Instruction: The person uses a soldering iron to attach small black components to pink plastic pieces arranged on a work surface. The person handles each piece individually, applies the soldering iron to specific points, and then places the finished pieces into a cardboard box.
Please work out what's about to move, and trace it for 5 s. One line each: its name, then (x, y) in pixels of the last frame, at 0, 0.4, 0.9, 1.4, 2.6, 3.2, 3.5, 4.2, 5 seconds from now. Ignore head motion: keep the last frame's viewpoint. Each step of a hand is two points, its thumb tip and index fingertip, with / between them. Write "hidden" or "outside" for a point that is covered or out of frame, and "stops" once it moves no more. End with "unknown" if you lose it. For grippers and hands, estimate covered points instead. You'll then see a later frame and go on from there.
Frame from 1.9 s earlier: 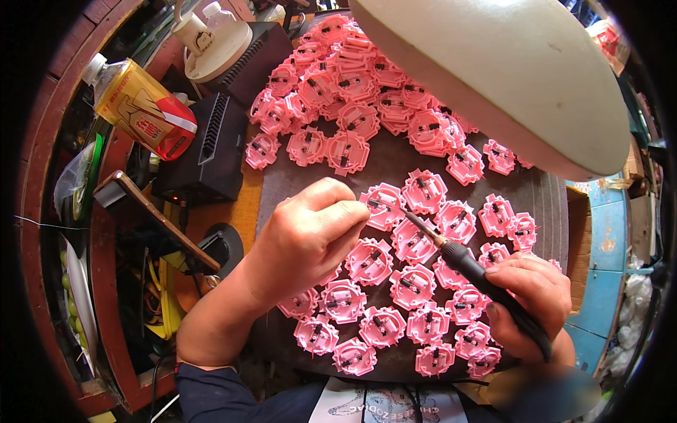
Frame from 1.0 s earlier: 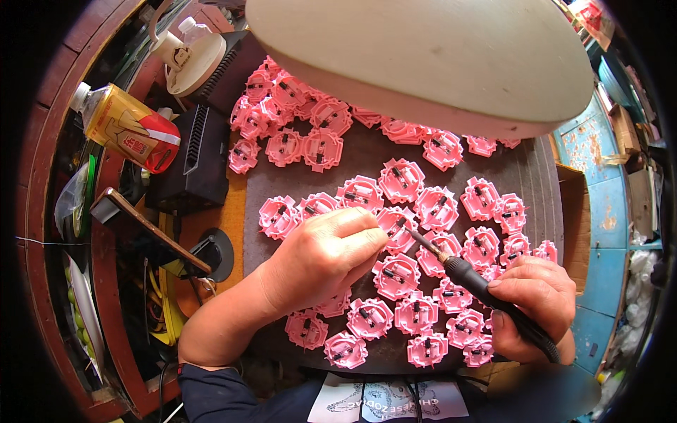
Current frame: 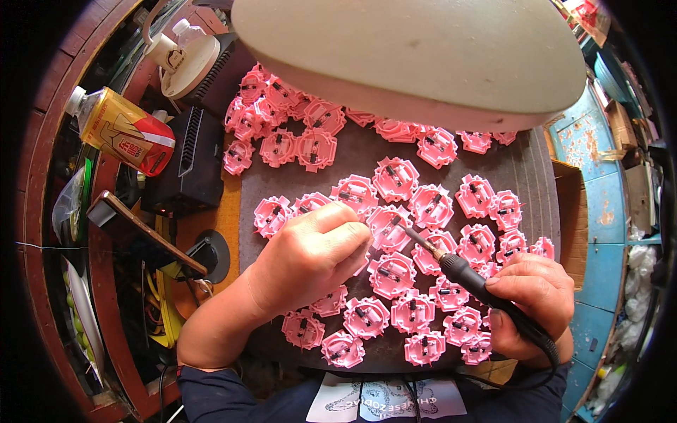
black soldering iron: (472, 280) (462, 284) (458, 283) hidden (467, 292) (468, 289) (465, 282) (466, 282) (486, 310)
thin silver solder wire: (377, 226) (374, 233) (376, 231) (377, 229) (382, 240) (380, 237) (366, 226) (362, 225) (349, 279)
left hand: (363, 247)/(366, 238) (356, 254)/(365, 242) (363, 250)/(365, 242) (359, 251)/(366, 240) (368, 260)/(371, 252) (363, 258)/(369, 248) (350, 247)/(352, 240) (342, 248)/(345, 241) (329, 292)/(336, 282)
right hand: (488, 305)/(490, 284) (474, 310)/(477, 284) (470, 311)/(472, 286) unknown

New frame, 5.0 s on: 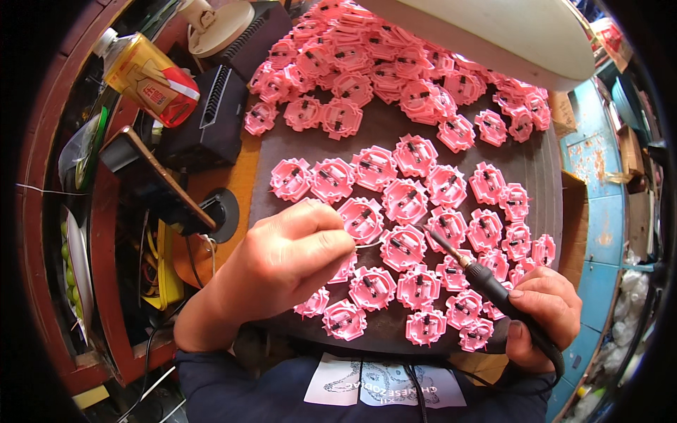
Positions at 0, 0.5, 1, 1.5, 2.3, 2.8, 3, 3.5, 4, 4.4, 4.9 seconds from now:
black soldering iron: (493, 290) (484, 303) (482, 302) (481, 302) (476, 296) (474, 297) (475, 297) (474, 297) (478, 306) stops
thin silver solder wire: (364, 244) (395, 253) (395, 249) (397, 248) (388, 243) (390, 240) (390, 240) (392, 237) (393, 251) stops
left hand: (341, 256)/(353, 245) (371, 273)/(384, 264) (373, 268)/(382, 261) (375, 264)/(386, 256) (367, 257)/(376, 250) (371, 255)/(378, 247) (373, 254)/(380, 246) (374, 251)/(380, 246) (373, 266)/(381, 261) (370, 268)/(380, 262) (375, 264)/(384, 258)
right hand: (497, 326)/(514, 294) (490, 325)/(499, 304) (489, 325)/(496, 304) (489, 325)/(496, 304) (481, 319)/(487, 297) (480, 318)/(486, 298) (482, 319)/(487, 297) (480, 320)/(486, 299) (486, 328)/(492, 306) stops

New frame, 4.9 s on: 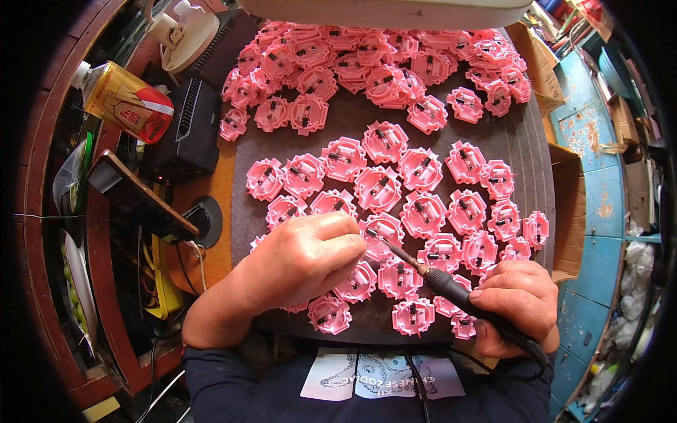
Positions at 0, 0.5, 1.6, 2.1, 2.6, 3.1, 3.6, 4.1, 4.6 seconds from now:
black soldering iron: (459, 295) (479, 305) (543, 258) (504, 210) (473, 196) (472, 196) (471, 196) (474, 192) (465, 186)
thin silver solder wire: (371, 241) (352, 259) (362, 58) (380, 159) (380, 149) (381, 148) (381, 148) (378, 144) (376, 140)
left hand: (354, 257)/(361, 250) (335, 270)/(338, 263) (283, 88)/(284, 60) (353, 174)/(366, 161) (357, 168)/(365, 157) (357, 167)/(365, 156) (360, 166)/(367, 158) (356, 163)/(364, 152) (355, 158)/(360, 146)
right hand: (473, 317)/(472, 295) (487, 332)/(497, 309) (549, 292)/(564, 259) (508, 241)/(520, 209) (475, 226)/(483, 192) (474, 225)/(481, 192) (474, 223)/(482, 190) (477, 224)/(487, 188) (465, 223)/(474, 183)

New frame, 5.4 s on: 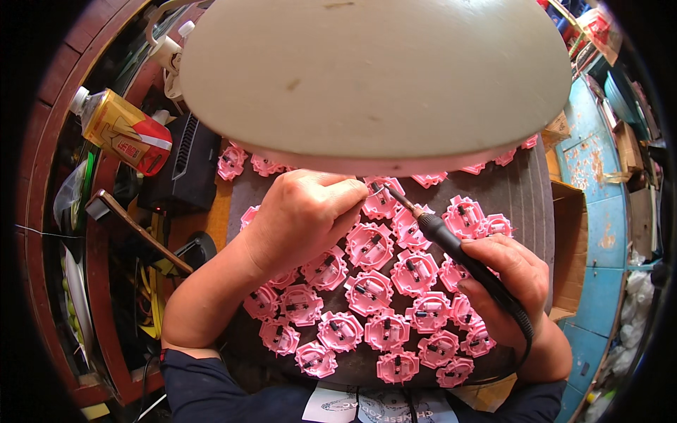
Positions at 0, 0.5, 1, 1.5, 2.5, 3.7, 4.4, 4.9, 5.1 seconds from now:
black soldering iron: (457, 249) (461, 243) (458, 258) (454, 259) (457, 258) (489, 265) (500, 286) (482, 289) (479, 288)
thin silver solder wire: (374, 190) (371, 188) (372, 205) (371, 203) (373, 200) (372, 198) (409, 229) (401, 234) (401, 232)
left hand: (352, 208)/(358, 195) (351, 205)/(356, 195) (350, 220)/(355, 213) (351, 219)/(354, 213) (355, 215)/(358, 208) (350, 220)/(350, 213) (377, 252)/(365, 251) (369, 256)/(379, 242) (370, 254)/(380, 240)
right hand: (453, 285)/(465, 245) (458, 283)/(470, 243) (462, 293)/(471, 256) (458, 293)/(466, 259) (462, 293)/(470, 257) (498, 301)/(508, 269) (506, 316)/(517, 289) (487, 318)/(500, 291) (486, 316)/(498, 291)

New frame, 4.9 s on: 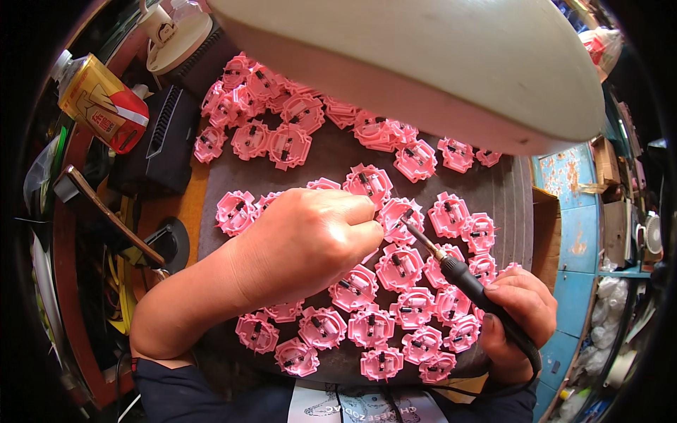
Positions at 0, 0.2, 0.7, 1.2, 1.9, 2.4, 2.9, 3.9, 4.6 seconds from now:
black soldering iron: (470, 286) (467, 284) (465, 284) (480, 283) (476, 285) (475, 286) (478, 286) (473, 296) (476, 320)
thin silver solder wire: (388, 227) (388, 225) (388, 223) (399, 222) (404, 223) (403, 220) (392, 226) (392, 229) (390, 260)
left hand: (353, 249)/(366, 234) (354, 247)/(367, 232) (358, 245)/(366, 232) (367, 241)/(377, 233) (370, 241)/(382, 231) (370, 238)/(380, 229) (364, 246)/(372, 236) (366, 246)/(371, 240) (354, 282)/(369, 272)
right hand: (474, 314)/(489, 288) (473, 311)/(487, 287) (471, 310)/(484, 288) (485, 310)/(499, 287) (481, 312)/(495, 287) (481, 311)/(493, 287) (482, 313)/(495, 288) (476, 318)/(490, 294) (484, 345)/(495, 323)

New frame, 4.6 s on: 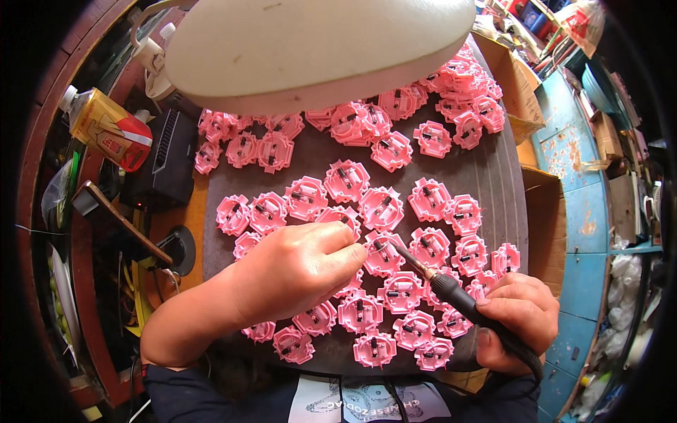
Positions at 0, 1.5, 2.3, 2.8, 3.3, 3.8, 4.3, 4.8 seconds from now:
black soldering iron: (462, 301) (459, 299) (466, 315) (462, 313) (461, 313) (457, 315) stops
thin silver solder wire: (373, 247) (377, 244) (381, 259) (382, 256) (385, 253) (371, 262) (374, 258) (377, 256)
left hand: (342, 270)/(353, 259) (350, 265)/(359, 254) (352, 279)/(364, 269) (353, 277)/(364, 267) (355, 273)/(366, 264) (343, 278)/(354, 269) (347, 277)/(359, 267) (350, 275)/(361, 264)
right hand: (474, 328)/(481, 303) (472, 319)/(475, 299) (470, 345)/(482, 316) (466, 343)/(476, 316) (466, 338)/(476, 314) (462, 340)/(471, 317) stops

